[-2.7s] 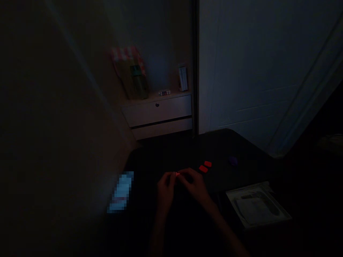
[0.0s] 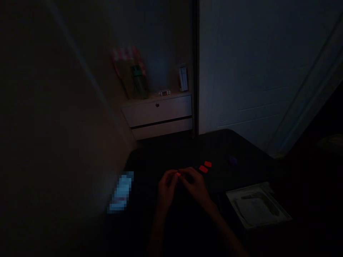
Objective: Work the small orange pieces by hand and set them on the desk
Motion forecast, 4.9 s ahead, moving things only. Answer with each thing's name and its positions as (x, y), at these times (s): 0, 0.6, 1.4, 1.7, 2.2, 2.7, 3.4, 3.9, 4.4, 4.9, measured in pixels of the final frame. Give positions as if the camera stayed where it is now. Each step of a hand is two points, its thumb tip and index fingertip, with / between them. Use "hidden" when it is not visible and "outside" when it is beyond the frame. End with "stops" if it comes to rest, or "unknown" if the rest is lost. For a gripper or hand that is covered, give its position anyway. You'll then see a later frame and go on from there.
small orange piece: (178, 174) (178, 175) (179, 174) (178, 174) (184, 168) (188, 169) (184, 171) (182, 174) stops
left hand: (177, 175)/(177, 172) (176, 175)/(177, 174) (177, 174)/(177, 173) (177, 175)/(177, 173) (173, 174)/(171, 168) (182, 176)/(184, 171) (180, 175)/(180, 173) stops
right hand: (180, 176)/(178, 172) (180, 175)/(178, 172) (180, 175)/(177, 172) (180, 175)/(178, 172) (184, 169)/(184, 169) (189, 167)/(188, 169) (186, 172)/(184, 173) (185, 174)/(181, 170) (183, 175)/(180, 174) (183, 175)/(180, 174)

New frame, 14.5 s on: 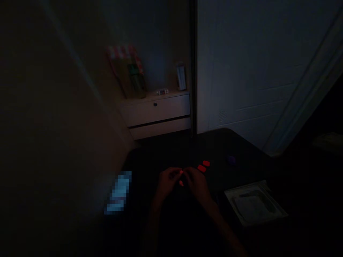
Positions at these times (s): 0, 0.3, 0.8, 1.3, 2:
right hand: (185, 172)/(182, 173) (184, 172)/(181, 173) (183, 173)/(180, 173) (226, 160)/(231, 153) (183, 179)/(182, 178)

